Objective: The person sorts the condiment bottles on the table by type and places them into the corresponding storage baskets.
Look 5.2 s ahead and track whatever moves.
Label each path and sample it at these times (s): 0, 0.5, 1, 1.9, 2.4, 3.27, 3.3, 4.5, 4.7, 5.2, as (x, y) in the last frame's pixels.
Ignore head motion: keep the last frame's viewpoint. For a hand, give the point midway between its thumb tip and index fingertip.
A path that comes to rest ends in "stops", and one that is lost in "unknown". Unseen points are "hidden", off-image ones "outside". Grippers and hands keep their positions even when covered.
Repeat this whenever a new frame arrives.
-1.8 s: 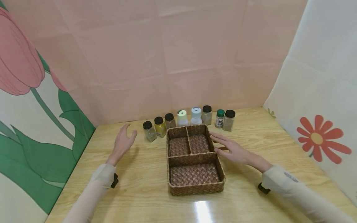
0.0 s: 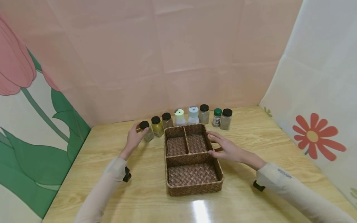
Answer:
black-lidded jar of gray-green spice: (147, 131) (146, 131) (147, 131) (144, 130) (144, 130) (156, 125) (156, 125) (169, 126) (170, 127) (174, 133)
left hand: (154, 125) (154, 124) (155, 124) (152, 122) (152, 121) (163, 116) (164, 116) (178, 117) (180, 119) (183, 123)

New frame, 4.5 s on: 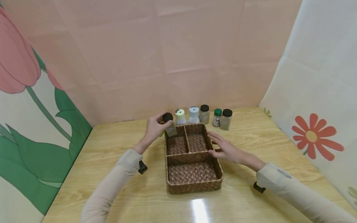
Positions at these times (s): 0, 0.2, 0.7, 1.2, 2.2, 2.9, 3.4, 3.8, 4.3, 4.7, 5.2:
black-lidded jar of gray-green spice: (170, 125) (171, 126) (174, 132) stops
left hand: (179, 116) (181, 118) (184, 123) (186, 126) (186, 125) (179, 122) (173, 120) (169, 119) stops

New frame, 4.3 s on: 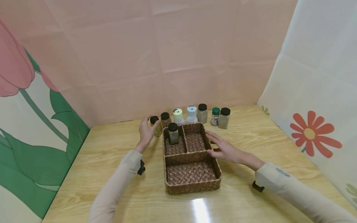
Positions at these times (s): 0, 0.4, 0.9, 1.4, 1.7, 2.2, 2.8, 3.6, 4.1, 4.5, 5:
black-lidded jar of yellow spice: (157, 126) (157, 126) (157, 126) (157, 127) (156, 126) (152, 125) (152, 125) (160, 129) (169, 131) (172, 134) (173, 137)
left hand: (166, 118) (166, 118) (166, 118) (165, 119) (164, 118) (161, 116) (161, 115) (170, 118) (179, 120) (183, 124) (185, 127)

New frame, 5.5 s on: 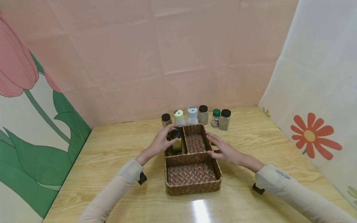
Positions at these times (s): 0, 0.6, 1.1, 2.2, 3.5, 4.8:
left hand: (187, 132) (188, 135) (185, 133) (179, 128) (173, 116) (177, 115)

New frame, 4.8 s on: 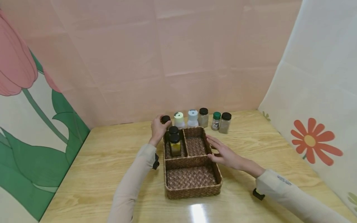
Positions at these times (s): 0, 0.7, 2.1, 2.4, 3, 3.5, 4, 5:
black-lidded jar of brown spice: (166, 123) (167, 123) (157, 122) (156, 121) (156, 123) (156, 128) (160, 133) (169, 141)
left hand: (177, 118) (177, 118) (165, 113) (164, 112) (165, 114) (164, 118) (168, 122) (177, 130)

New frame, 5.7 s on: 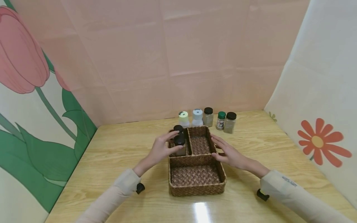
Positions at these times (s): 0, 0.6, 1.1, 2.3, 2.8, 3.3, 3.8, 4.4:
left hand: (190, 139) (191, 144) (192, 146) (188, 146) (184, 146) (182, 145) (179, 147) (179, 149)
right hand: (221, 145) (221, 145) (221, 145) (221, 145) (221, 145) (221, 145) (228, 144) (234, 126)

